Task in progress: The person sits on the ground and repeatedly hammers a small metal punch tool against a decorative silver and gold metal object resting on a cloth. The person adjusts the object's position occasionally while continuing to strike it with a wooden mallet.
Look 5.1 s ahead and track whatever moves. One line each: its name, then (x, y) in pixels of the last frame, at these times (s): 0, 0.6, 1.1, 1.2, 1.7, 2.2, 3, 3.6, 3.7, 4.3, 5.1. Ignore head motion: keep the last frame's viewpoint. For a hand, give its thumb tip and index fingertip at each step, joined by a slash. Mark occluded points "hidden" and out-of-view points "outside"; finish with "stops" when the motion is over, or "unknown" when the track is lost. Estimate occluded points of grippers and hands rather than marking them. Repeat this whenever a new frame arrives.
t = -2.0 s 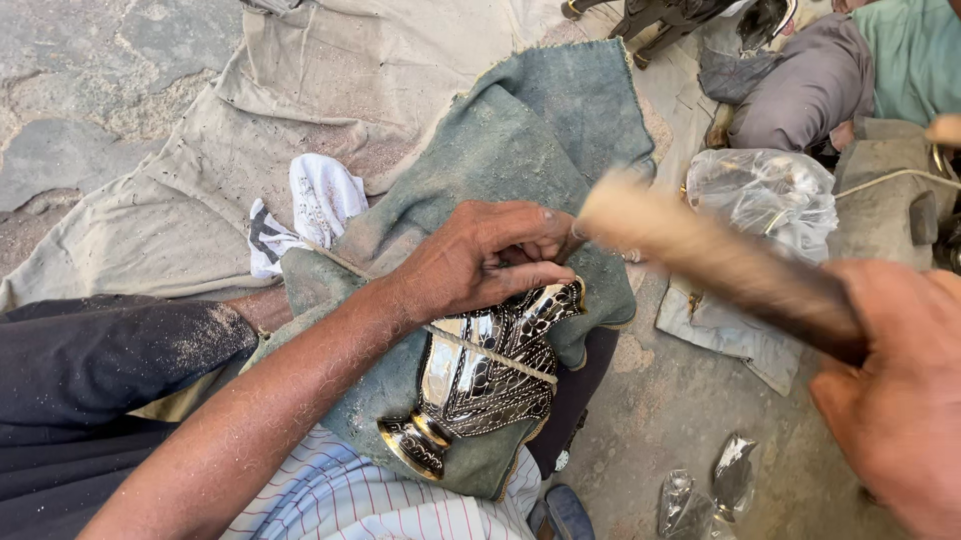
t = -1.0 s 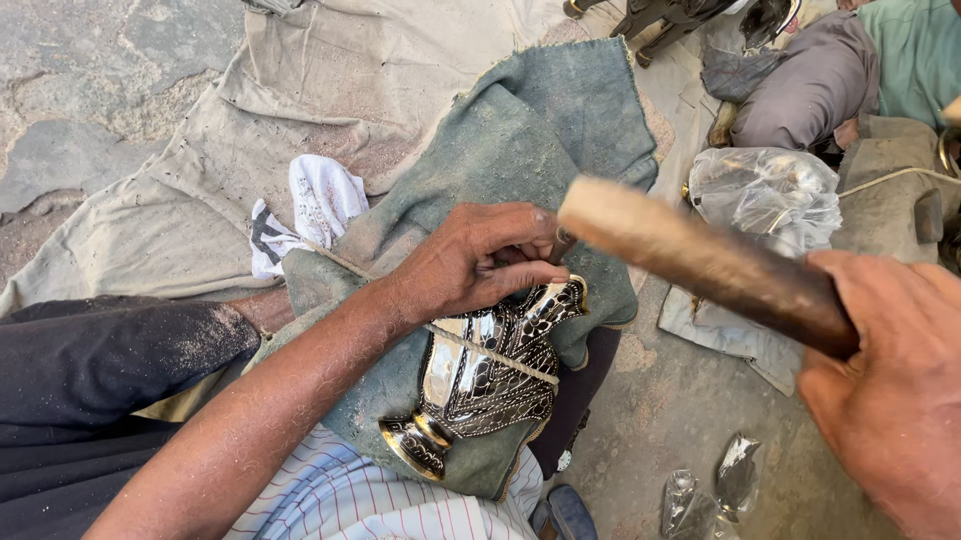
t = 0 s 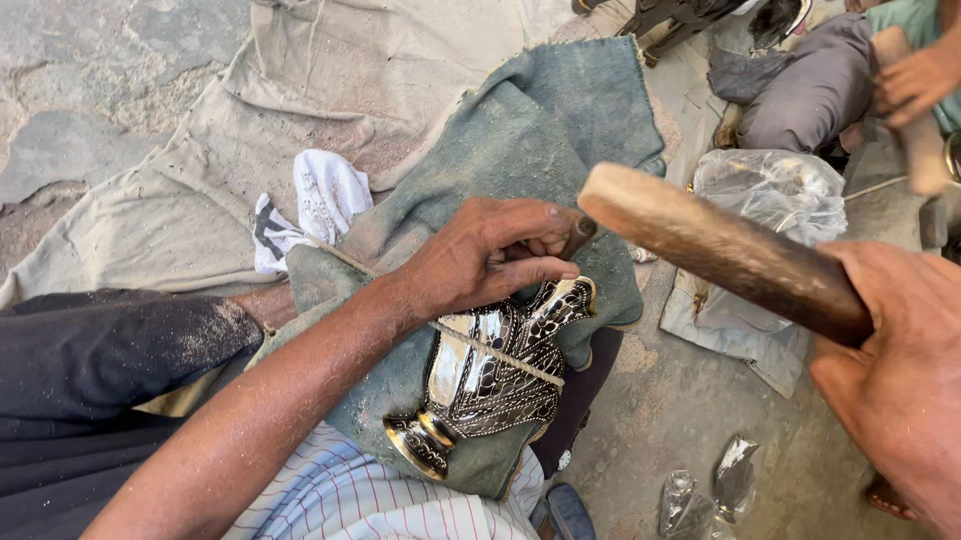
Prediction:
wooden mallet stick: (730, 255) (857, 208) (913, 200) (771, 244) (778, 230) (845, 171) (786, 175) (921, 183) (906, 265) (749, 228) (770, 364)
small metal punch: (577, 240) (580, 243) (578, 241) (573, 241) (565, 229) (569, 232) (572, 233) (569, 234) (569, 227) (565, 235) (629, 295)
left hand: (573, 281)/(584, 232) (574, 283)/(580, 236) (573, 279)/(587, 230) (569, 278)/(584, 228) (569, 276)/(555, 241) (564, 278)/(580, 217) (567, 278)/(585, 219) (564, 273)/(579, 213) (562, 272)/(577, 211) (565, 273)/(578, 218) (611, 326)/(639, 276)
right hand: (832, 338)/(826, 275) (826, 312)/(833, 262) (838, 318)/(837, 278) (836, 334)/(830, 280) (839, 302)/(826, 263) (832, 302)/(827, 246) (818, 289)/(814, 249) (830, 255)/(865, 222) (833, 249)/(868, 232) (833, 317)/(833, 268) (716, 440)/(770, 394)

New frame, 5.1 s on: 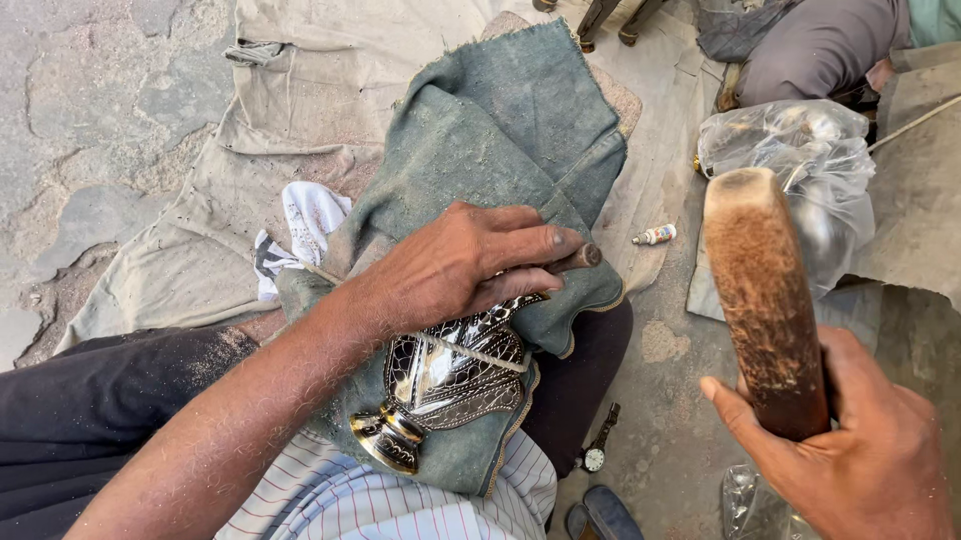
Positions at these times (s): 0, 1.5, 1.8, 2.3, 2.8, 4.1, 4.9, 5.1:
wooden mallet stick: (766, 307) (777, 282) (706, 305) (719, 300) (811, 295) (599, 394) (586, 405) (585, 407)
small metal punch: (572, 260) (566, 251) (557, 250) (556, 254) (555, 259) (455, 303) outside (507, 510)
engraved silver and gold vase: (455, 370) (455, 370) (455, 370) (455, 370) (455, 370) (455, 370) (480, 401) (484, 403)
left hand: (559, 292)/(581, 239) (553, 282)/(578, 230) (549, 280)/(572, 229) (543, 280)/(571, 236) (542, 279)/(574, 237) (485, 344)/(482, 315) outside outside/(518, 528)
right hand: (723, 397)/(771, 339) (741, 359)/(771, 339) (740, 358)/(772, 323) (745, 373)/(776, 335) (730, 374)/(766, 338) (557, 410)/(578, 386) (550, 404)/(565, 389) (550, 404)/(566, 387)

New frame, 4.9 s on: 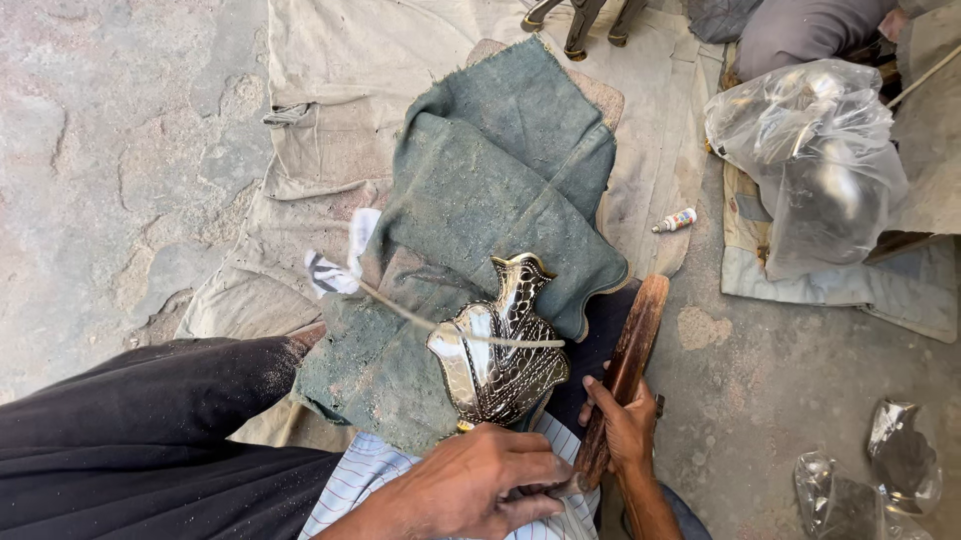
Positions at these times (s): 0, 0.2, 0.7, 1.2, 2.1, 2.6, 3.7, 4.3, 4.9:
wooden mallet stick: (625, 378) (624, 380) (633, 352) (616, 336) (704, 367) (710, 392) (760, 301) (806, 237) (737, 240)
small metal punch: (553, 486) (526, 450) (400, 329) (423, 306) (596, 275) (592, 278) (516, 206) (528, 214) (541, 237)
engraved silver and gold vase: (497, 360) (496, 357) (482, 367) (472, 343) stops
left hand: (553, 515)/(560, 486) (548, 480)/(540, 467) (409, 352)/(403, 339) (419, 311)/(419, 284) (559, 281)/(594, 262) (551, 268)/(598, 256) (520, 245)/(516, 207) (522, 247)/(535, 190) (527, 258)/(547, 217)
right hand: (587, 380)/(603, 366) (588, 379)/(603, 364) (563, 390)/(588, 360) (553, 382)/(579, 344) (653, 439)/(681, 402) (660, 444)/(697, 404) (670, 380)/(698, 327) (724, 312)/(733, 279) (753, 301)/(752, 251)

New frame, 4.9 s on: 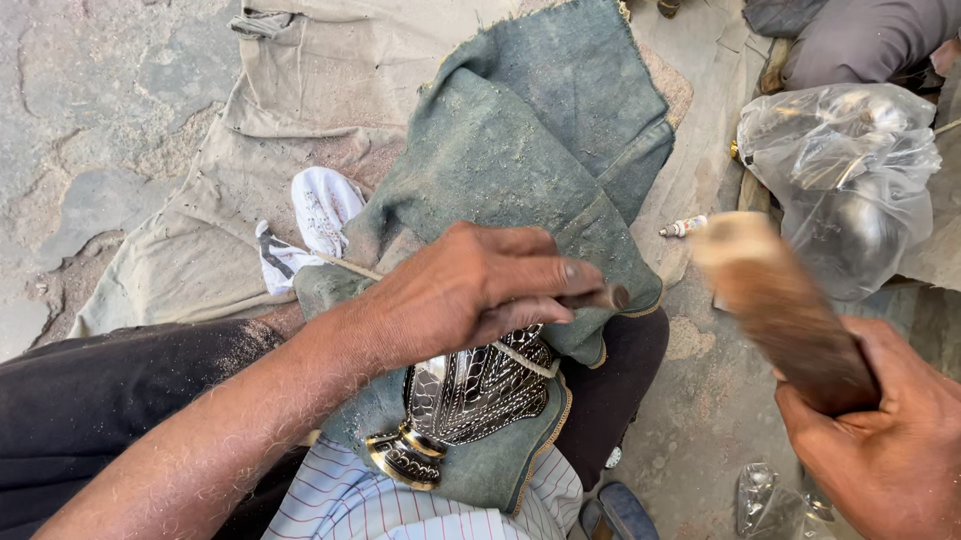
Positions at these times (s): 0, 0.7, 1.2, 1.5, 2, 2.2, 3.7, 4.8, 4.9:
wooden mallet stick: (787, 315) (757, 320) (878, 280) (743, 315) (750, 297) (762, 306) (914, 320) (908, 366) (911, 309)
small metal punch: (595, 299) (592, 287) (588, 285) (583, 286) (592, 284) (586, 286) (581, 278) (563, 249) (565, 263)
left hand: (573, 322)/(606, 273) (571, 324)/(604, 266) (568, 321)/(601, 263) (565, 320)/(600, 262) (568, 321)/(600, 263) (561, 320)/(594, 262) (552, 313)/(584, 258) (550, 300)/(572, 242) (553, 306)/(573, 249)
right hand: (788, 386)/(802, 332) (791, 381)/(794, 326) (803, 366)/(815, 319) (805, 360)/(814, 323) (819, 331)/(824, 290) (851, 330)/(855, 299) (811, 351)/(831, 302) (812, 346)/(831, 349) (808, 350)/(828, 342)

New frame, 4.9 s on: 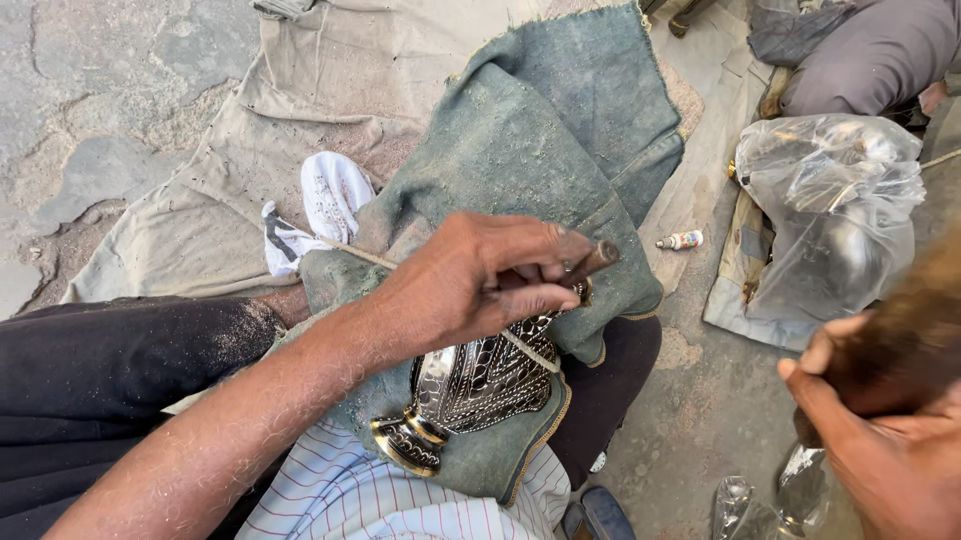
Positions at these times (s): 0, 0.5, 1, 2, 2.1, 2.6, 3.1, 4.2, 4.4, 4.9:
wooden mallet stick: (904, 333) (774, 319) (759, 319) (844, 312) (740, 320) (838, 325) (722, 339) (872, 338) (869, 359) (809, 295)
small metal punch: (587, 264) (599, 288) (599, 295) (599, 297) (600, 297) (601, 300) (604, 307) (597, 280) (603, 297) (596, 285)
left hand: (572, 306)/(596, 251) (576, 322)/(609, 266) (575, 326)/(608, 272) (575, 325)/(614, 278) (573, 326)/(614, 279) (570, 330)/(623, 280) (574, 335)/(625, 285) (580, 320)/(604, 265) stops
right hand: (803, 366)/(823, 359) (786, 385)/(814, 344) (785, 393)/(804, 340) (747, 368)/(768, 350) (750, 376)/(767, 355) (736, 366)/(755, 351) (740, 378)/(757, 356) (779, 351)/(800, 353) (785, 352)/(805, 357) (782, 356)/(793, 347)

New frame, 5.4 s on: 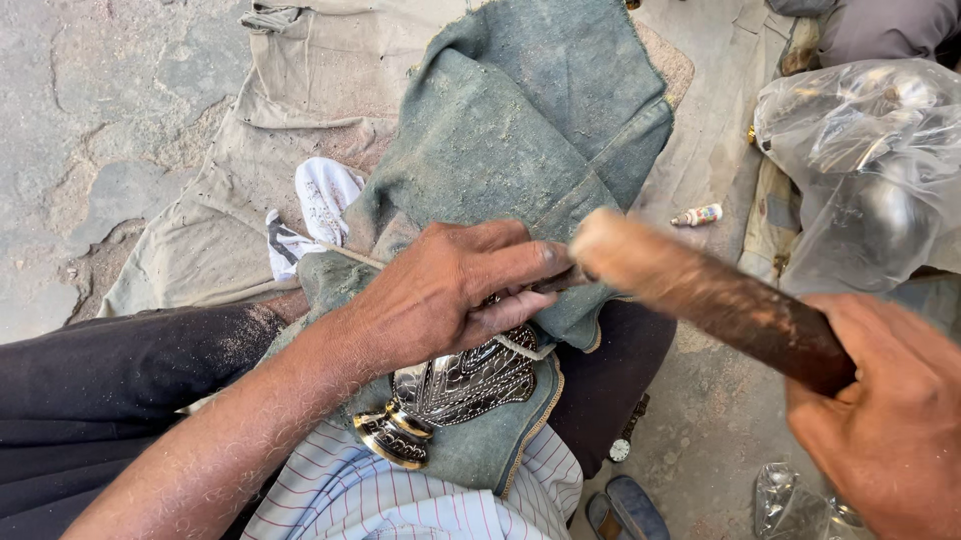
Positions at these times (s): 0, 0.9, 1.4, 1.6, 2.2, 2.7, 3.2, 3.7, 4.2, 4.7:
wooden mallet stick: (718, 303) (626, 379) (625, 381) (625, 382) (629, 376) (734, 375) (733, 363) (806, 375) (845, 402) (666, 400)
small metal punch: (563, 279) (518, 488) (526, 474) (528, 474) (498, 432) (637, 307) (642, 320) (638, 322) (640, 320) (448, 267)
engraved silver and gold vase: (459, 369) (463, 372) (464, 374) (467, 373) (486, 395) stops
left hand: (551, 307)/(568, 263) (502, 509)/(513, 473) (509, 503)/(520, 464) (510, 501)/(521, 466) (543, 469)/(540, 442) (624, 332)/(649, 291) (612, 335)/(648, 298) (610, 338)/(647, 301) (609, 338)/(642, 298) (459, 281)/(469, 254)
right hand: (788, 358)/(803, 313) (587, 388)/(599, 364) (586, 391)/(598, 368) (587, 391)/(597, 367) (588, 389)/(603, 367) (645, 441)/(667, 394) (679, 453)/(712, 410) (702, 454)/(735, 414) (709, 422)/(749, 403) (632, 407)/(643, 398)

